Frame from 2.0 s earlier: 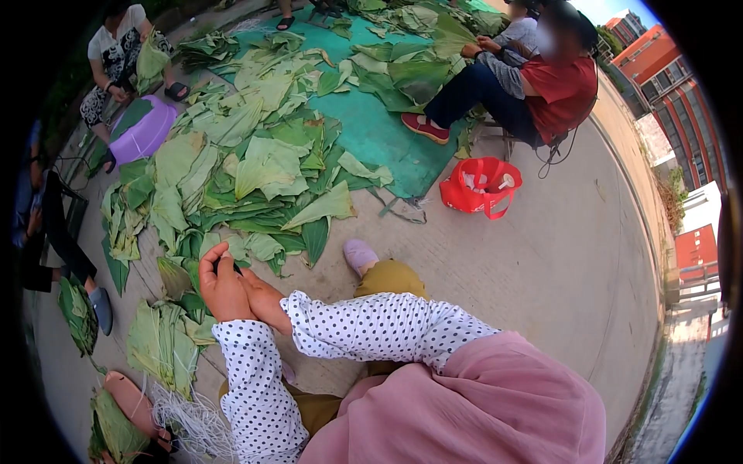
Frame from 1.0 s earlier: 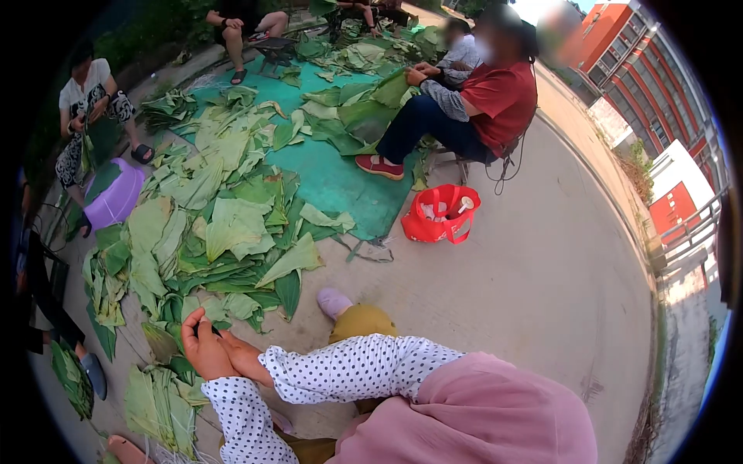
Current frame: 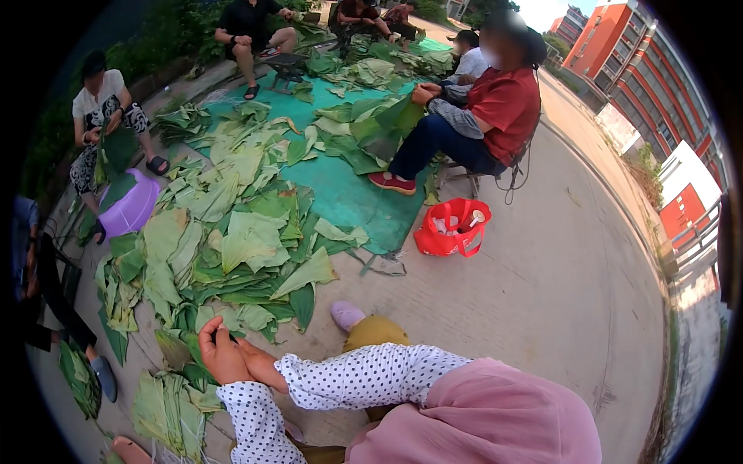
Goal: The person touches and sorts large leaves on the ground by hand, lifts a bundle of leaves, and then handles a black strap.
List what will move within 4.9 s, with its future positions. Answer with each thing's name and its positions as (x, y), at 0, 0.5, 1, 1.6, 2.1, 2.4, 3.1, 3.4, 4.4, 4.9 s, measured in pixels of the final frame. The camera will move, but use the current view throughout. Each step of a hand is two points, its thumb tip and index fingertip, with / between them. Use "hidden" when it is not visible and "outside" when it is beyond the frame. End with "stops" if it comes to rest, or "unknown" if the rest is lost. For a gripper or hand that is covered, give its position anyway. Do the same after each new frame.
right hand: (234, 343)/(230, 340) (232, 344)/(229, 341) (233, 345)/(225, 346) (233, 365)/(221, 351) (228, 360)/(216, 347) (230, 361)/(216, 347) (230, 351)/(221, 348) (229, 358)/(217, 346) (228, 349)/(217, 345) (230, 358)/(219, 345)

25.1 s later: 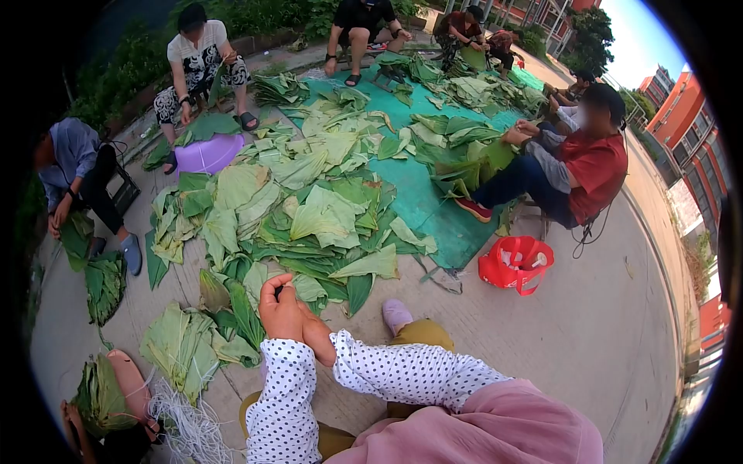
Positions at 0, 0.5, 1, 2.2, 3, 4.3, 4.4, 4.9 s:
black strap: hidden hidden hidden (286, 286) (296, 285) (287, 319) (288, 326) (322, 388)
left hand: (288, 287)/(289, 279) (288, 287)/(289, 279) (288, 286)/(289, 279) (291, 285)/(292, 278) (302, 285)/(302, 279) (292, 318)/(292, 309) (295, 327)/(294, 318) (324, 402)/(324, 392)
right hand: (293, 304)/(280, 303) (290, 308)/(280, 305) (285, 316)/(278, 303) (291, 326)/(281, 316) (302, 337)/(294, 325) (301, 359)/(288, 347) (291, 359)/(277, 350) (305, 366)/(313, 364)

